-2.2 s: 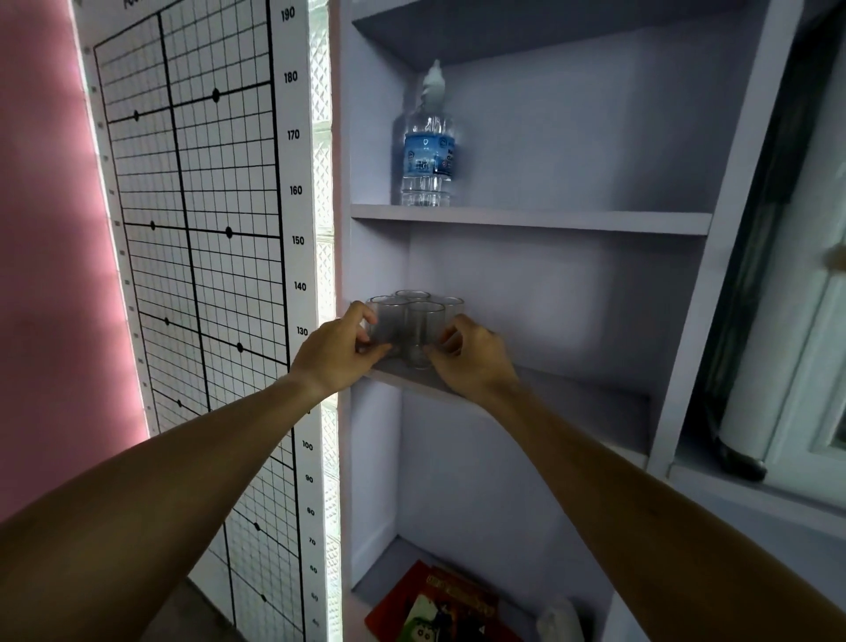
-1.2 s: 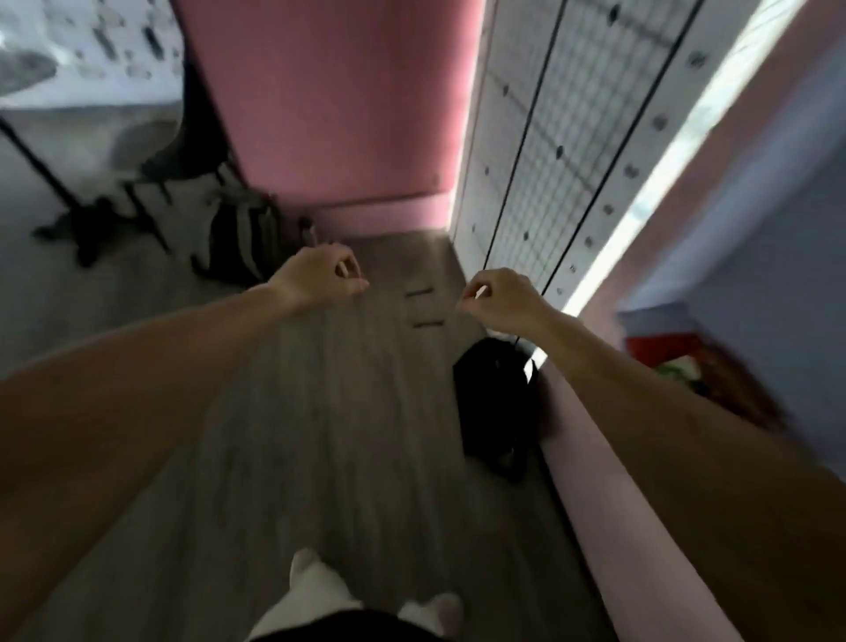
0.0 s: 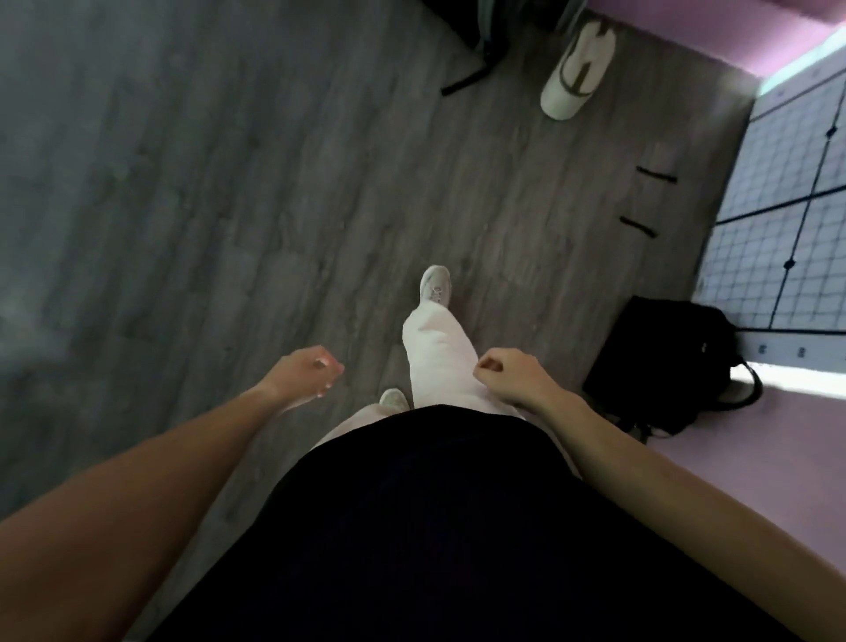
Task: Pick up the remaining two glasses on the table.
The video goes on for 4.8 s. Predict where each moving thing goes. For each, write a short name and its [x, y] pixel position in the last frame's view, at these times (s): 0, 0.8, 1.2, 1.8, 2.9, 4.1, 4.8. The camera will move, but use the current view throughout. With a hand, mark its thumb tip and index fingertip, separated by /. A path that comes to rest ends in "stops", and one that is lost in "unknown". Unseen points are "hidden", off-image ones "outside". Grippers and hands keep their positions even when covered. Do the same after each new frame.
left hand: [339, 368]/[333, 379] [247, 87]/[244, 90] outside outside outside outside outside
right hand: [479, 372]/[474, 377] [429, 55]/[433, 66] outside outside outside outside outside

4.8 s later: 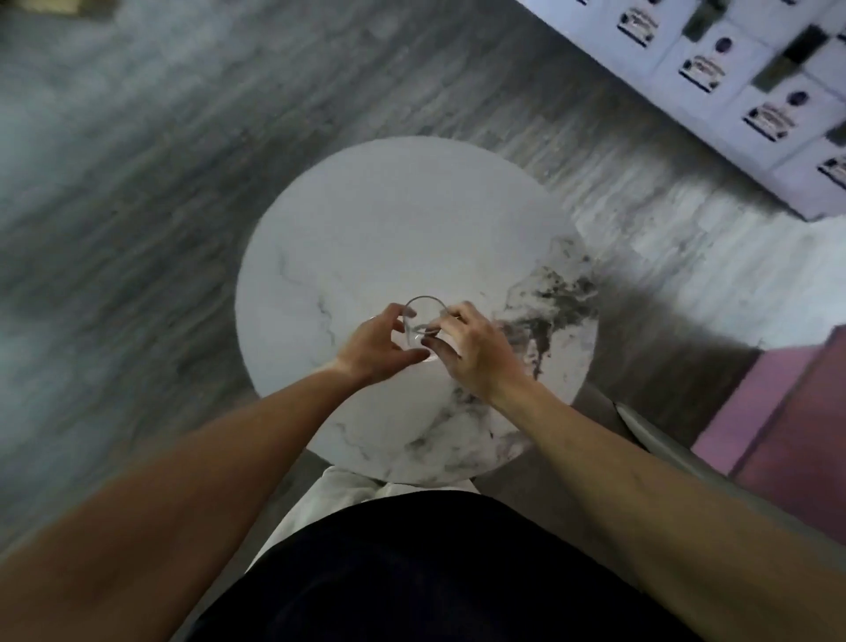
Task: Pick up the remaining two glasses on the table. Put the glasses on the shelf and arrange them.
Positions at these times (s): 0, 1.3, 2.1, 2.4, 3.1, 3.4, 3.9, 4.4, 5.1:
clear drinking glass: [424, 324] outside hidden hidden hidden hidden hidden hidden hidden

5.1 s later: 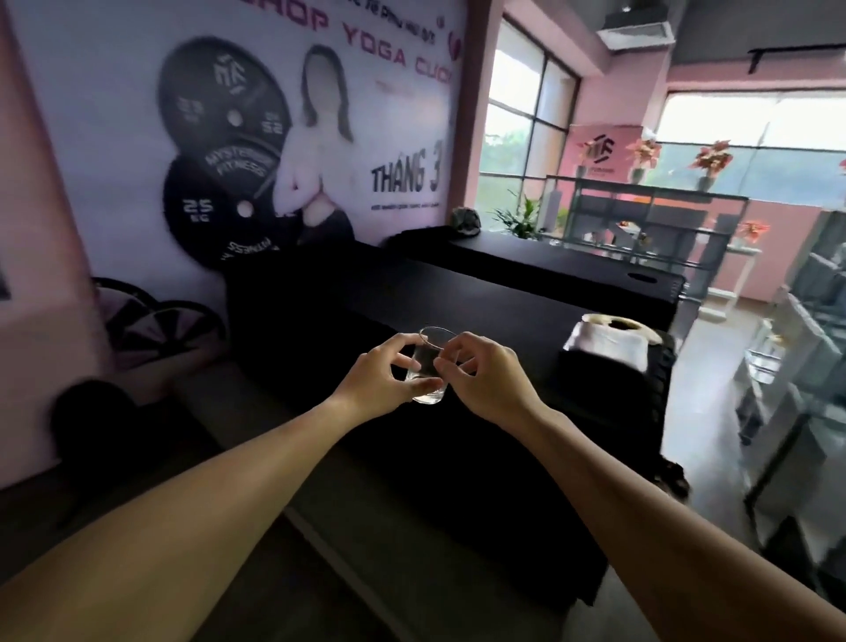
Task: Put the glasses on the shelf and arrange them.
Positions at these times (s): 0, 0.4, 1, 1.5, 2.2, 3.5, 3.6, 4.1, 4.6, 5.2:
clear drinking glass: [431, 365] [328, 296] [93, 265] outside outside outside outside outside outside outside
left hand: [444, 380]/[427, 338] [342, 309]/[321, 281] [114, 280]/[90, 250] outside outside outside outside outside outside outside
right hand: [437, 361]/[438, 358] [334, 294]/[335, 292] [102, 266]/[105, 263] outside outside outside outside outside outside outside

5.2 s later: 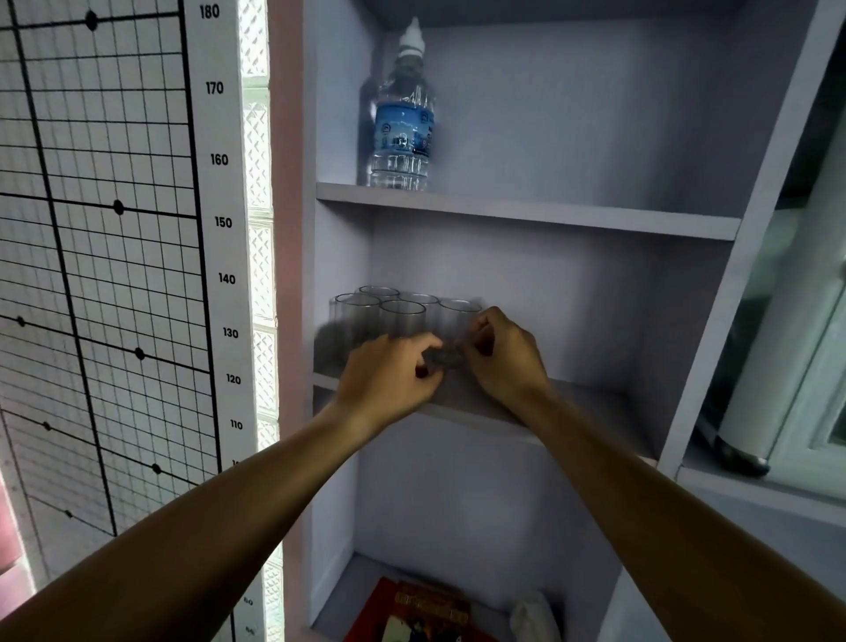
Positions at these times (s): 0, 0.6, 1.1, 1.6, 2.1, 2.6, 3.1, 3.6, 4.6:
clear drinking glass: [402, 324] [395, 335] [485, 355] [515, 352] [502, 342] stops
clear drinking glass: [356, 324] [356, 324] [356, 324] [356, 324] [356, 324] [356, 324] [360, 335] [500, 353] [546, 349]
left hand: [445, 363]/[441, 342] [393, 362]/[379, 350] [485, 384]/[464, 369] [498, 380]/[505, 363] [493, 386]/[500, 346] [374, 368]/[378, 351] [363, 362]/[352, 335] [520, 382]/[489, 361] [474, 361]/[470, 324]
right hand: [461, 342]/[471, 335] [403, 329]/[409, 320] [496, 350]/[497, 340] [527, 359]/[541, 338] [521, 363]/[509, 343] [398, 334]/[387, 310] [366, 326]/[373, 324] [521, 343]/[520, 340] [541, 360]/[563, 316]

